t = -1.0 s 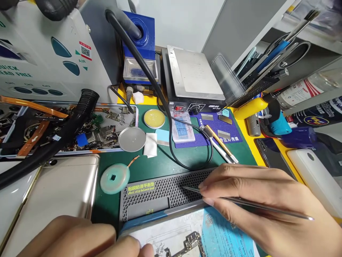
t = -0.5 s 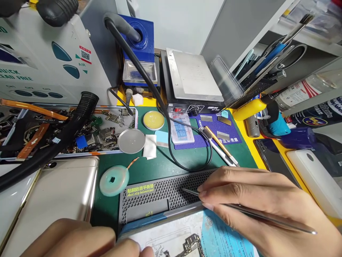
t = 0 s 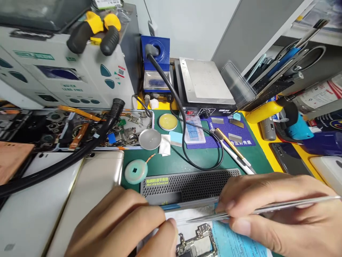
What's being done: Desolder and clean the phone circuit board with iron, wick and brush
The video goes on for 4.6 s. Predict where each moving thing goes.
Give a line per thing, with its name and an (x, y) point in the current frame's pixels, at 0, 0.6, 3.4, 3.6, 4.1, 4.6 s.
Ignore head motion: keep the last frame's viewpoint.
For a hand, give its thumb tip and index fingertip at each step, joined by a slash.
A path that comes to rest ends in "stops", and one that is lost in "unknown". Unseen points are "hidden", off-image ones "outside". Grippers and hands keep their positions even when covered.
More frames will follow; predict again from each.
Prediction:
metal tweezers: (265, 209) (259, 222) (251, 191) (251, 190) (265, 193) (254, 223)
left hand: (148, 221)/(165, 230) (158, 225)/(182, 241) unknown
right hand: (226, 228)/(228, 220) (227, 244)/(230, 232) (217, 187)/(210, 187) (217, 187)/(210, 188) (223, 200)/(226, 200) (222, 247)/(229, 240)

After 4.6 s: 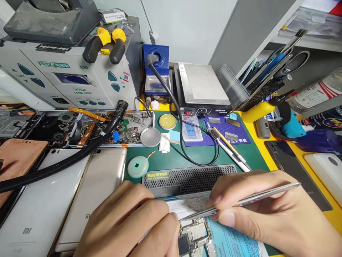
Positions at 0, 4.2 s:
metal tweezers: (240, 203) (242, 180)
right hand: (214, 225)/(218, 216) (214, 180)/(211, 183)

